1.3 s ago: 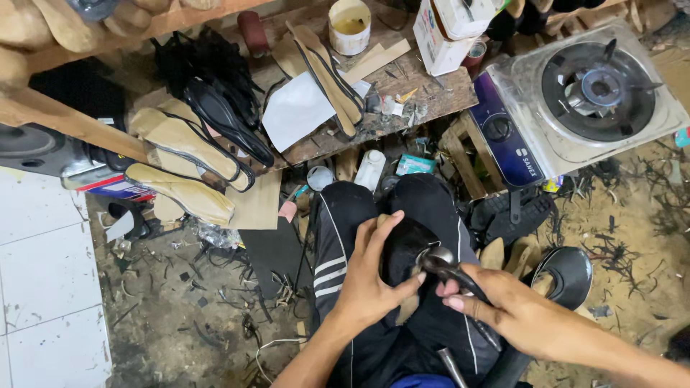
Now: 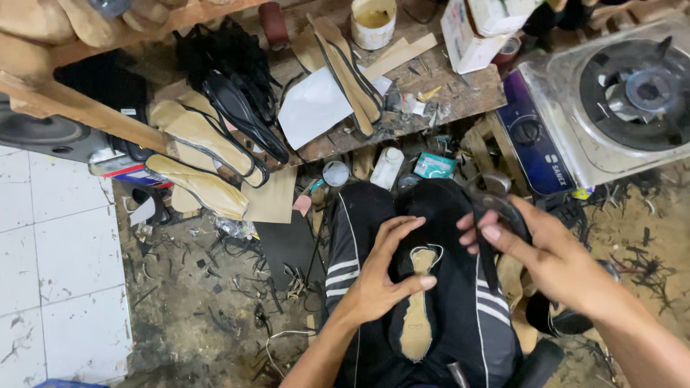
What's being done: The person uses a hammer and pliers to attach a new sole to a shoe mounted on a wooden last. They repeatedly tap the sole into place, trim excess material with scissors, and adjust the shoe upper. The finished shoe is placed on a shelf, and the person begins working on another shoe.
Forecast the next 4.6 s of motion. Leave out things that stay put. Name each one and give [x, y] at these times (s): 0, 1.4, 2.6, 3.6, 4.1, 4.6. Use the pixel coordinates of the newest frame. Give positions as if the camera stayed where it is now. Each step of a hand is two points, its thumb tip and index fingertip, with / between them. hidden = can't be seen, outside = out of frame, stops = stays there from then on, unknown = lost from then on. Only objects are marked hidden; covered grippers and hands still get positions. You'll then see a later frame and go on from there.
black shoe on wooden last: [416, 302] [434, 370] [426, 341] [431, 354] [429, 348] [425, 343]
black-handled metal pliers: [494, 228] [483, 366] [455, 293] [475, 314] [477, 310] [473, 303]
left hand: [422, 267]/[419, 223] [428, 265]/[448, 296] [427, 233]/[434, 260] [432, 246]/[437, 273] [429, 243]/[436, 269] [426, 236]/[435, 262]
right hand: [490, 231]/[481, 231] [467, 381]/[481, 381] [502, 335]/[489, 313] [527, 353]/[505, 323] [507, 335]/[498, 313] [491, 328]/[486, 302]

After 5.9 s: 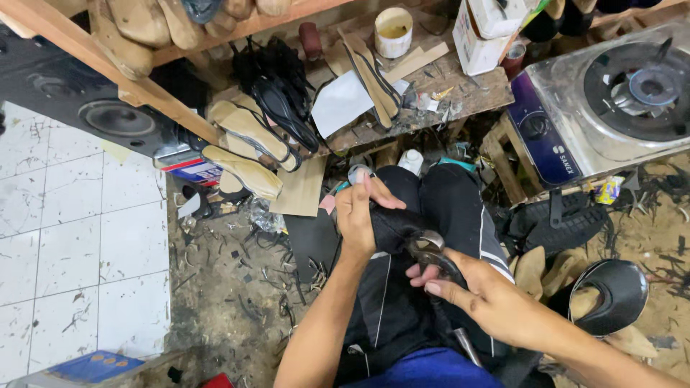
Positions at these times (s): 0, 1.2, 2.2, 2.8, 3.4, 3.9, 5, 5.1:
black shoe on wooden last: [395, 230] [381, 218] [394, 229] [387, 234] [383, 234] [376, 235] [377, 247] [380, 246]
black-handled metal pliers: [440, 262] [406, 240] [408, 256] [401, 265] [407, 285] [385, 266] [392, 280] [392, 282]
left hand: [360, 176]/[385, 204] [347, 168]/[364, 195] [359, 185]/[372, 212] [345, 191]/[357, 218] [333, 201]/[354, 225] [316, 201]/[338, 223] [325, 211]/[342, 236] [329, 210]/[345, 235]
right hand: [429, 286]/[423, 282] [413, 256]/[427, 242] [413, 280]/[424, 264] [401, 285]/[408, 273] [406, 279]/[389, 285] [378, 275]/[383, 264] [391, 299]/[405, 285] [395, 303]/[409, 290]

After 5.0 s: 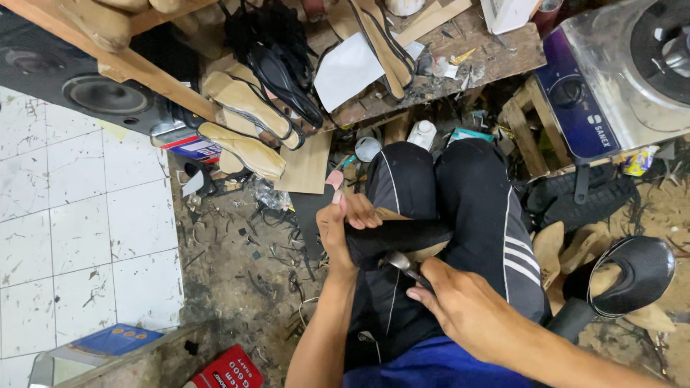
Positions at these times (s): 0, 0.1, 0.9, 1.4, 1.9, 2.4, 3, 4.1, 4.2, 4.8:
black shoe on wooden last: [397, 239] [399, 238] [407, 243] [400, 244] [386, 216] [447, 196] [453, 185] [442, 187] [447, 183] [451, 186]
black-handled metal pliers: [412, 272] [412, 272] [411, 278] [418, 278] [409, 336] [438, 291] stops
cobbler's hammer with black handle: [567, 323] [567, 323] [567, 323] [567, 323] [567, 323] [547, 330] [457, 218] [501, 226] [452, 213] [444, 219]
left hand: [338, 201]/[357, 227] [343, 199]/[360, 226] [352, 206]/[367, 234] [343, 206]/[359, 233] [300, 172]/[318, 198] [356, 153]/[373, 171] [350, 149]/[370, 168] [355, 146]/[373, 163] stops
right hand: [412, 296]/[427, 279] [417, 298]/[431, 283] [421, 303]/[432, 288] [420, 298]/[415, 266] [437, 363]/[433, 357] [566, 340]/[548, 320] [435, 241]/[444, 223] [476, 225]/[471, 225] [439, 230]/[449, 221] [429, 229]/[441, 208]

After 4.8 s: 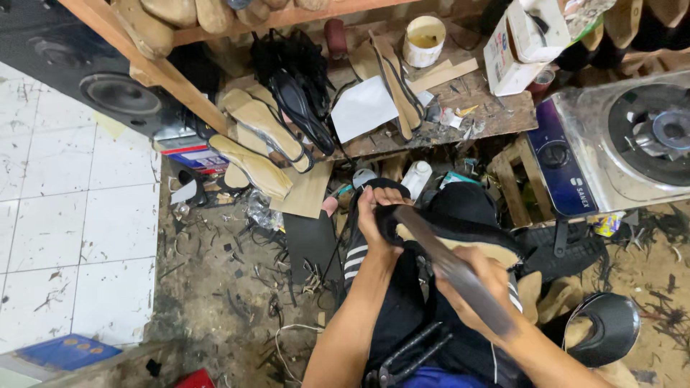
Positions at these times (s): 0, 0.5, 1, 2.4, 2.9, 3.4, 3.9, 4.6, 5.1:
black shoe on wooden last: [453, 237] [458, 256] [467, 227] [450, 226] [458, 226] [462, 225] [462, 245] [489, 226] [518, 216]
cobbler's hammer with black handle: [458, 275] [539, 274] [624, 282] [500, 260] [607, 291] [525, 253] [533, 313] [583, 268] [629, 275]
left hand: [365, 190]/[384, 206] [472, 240]/[420, 210] [481, 248]/[462, 205] [470, 246]/[444, 215] [467, 245]/[442, 217] [469, 247]/[449, 217] [471, 270]/[487, 205] [487, 260]/[514, 199] [522, 249]/[525, 168]
right hand: [436, 279]/[449, 261] [503, 279]/[508, 259] [569, 297]/[574, 280] [511, 288]/[517, 259] [562, 275]/[575, 266] [520, 278]/[536, 259] [513, 324]/[523, 316] [546, 293]/[545, 290] [601, 291]/[589, 302]

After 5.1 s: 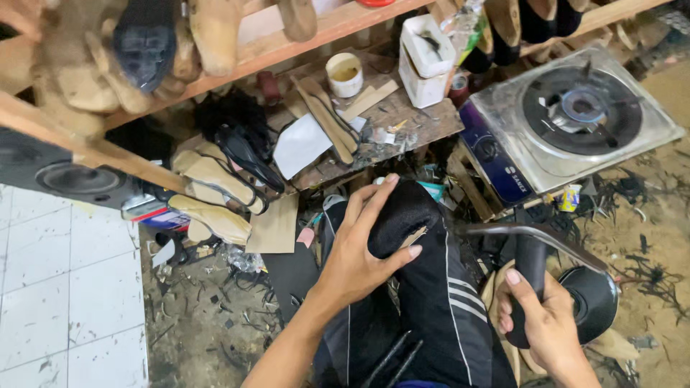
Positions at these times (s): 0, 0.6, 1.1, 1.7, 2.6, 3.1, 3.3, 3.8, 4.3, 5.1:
black shoe on wooden last: [399, 226] [362, 264] [360, 284] [356, 286] [317, 266] [326, 283] [343, 275] [320, 270] [330, 230] [351, 269]
black-handled metal pliers: [395, 360] [395, 360] [395, 360] [395, 360] [395, 360] [395, 360] [395, 360] [378, 364] [359, 369] hidden
cobbler's hammer with black handle: [530, 257] [512, 358] [533, 328] [519, 302] [452, 337] [504, 323] [498, 324] [477, 330] stops
left hand: [413, 256]/[392, 183] [398, 287]/[341, 209] [395, 322]/[338, 243] [384, 325]/[330, 245] [253, 254]/[271, 257] [286, 298]/[303, 282] [322, 310]/[327, 275] [307, 241]/[295, 225] [331, 220]/[320, 209] [294, 234]/[310, 204]
right hand: [516, 276]/[512, 288] [518, 362]/[531, 332] [510, 339]/[512, 301] [508, 335]/[495, 317] [500, 379]/[477, 347] [479, 343]/[476, 341] [444, 325]/[442, 314] [395, 317]/[387, 307] [375, 371]/[380, 357] [408, 307]/[371, 289]

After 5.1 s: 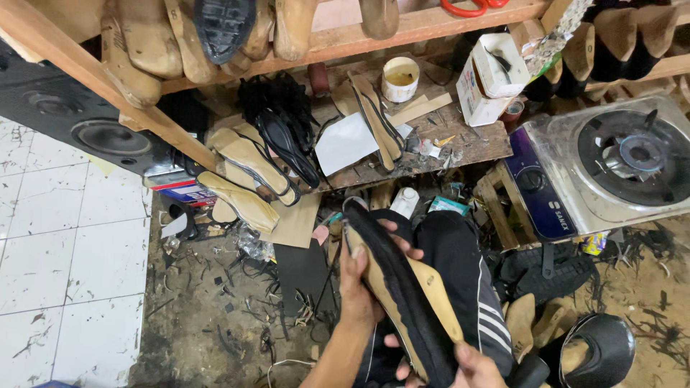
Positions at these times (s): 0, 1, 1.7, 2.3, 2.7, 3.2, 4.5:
black shoe on wooden last: [404, 293] [422, 293] [424, 301] [442, 313] [445, 315] [433, 252] [441, 242]
left hand: [358, 248]/[373, 217] [373, 225]/[432, 235] [380, 227]/[442, 248] [416, 276]/[417, 245] [426, 271]/[421, 252] [446, 274]/[416, 223] [399, 237]/[382, 220]
right hand: [458, 344]/[414, 315] [420, 359]/[453, 311] [417, 368]/[454, 317] [504, 336]/[454, 321] [503, 346]/[452, 325] [478, 314]/[498, 278] [465, 151]/[463, 139]

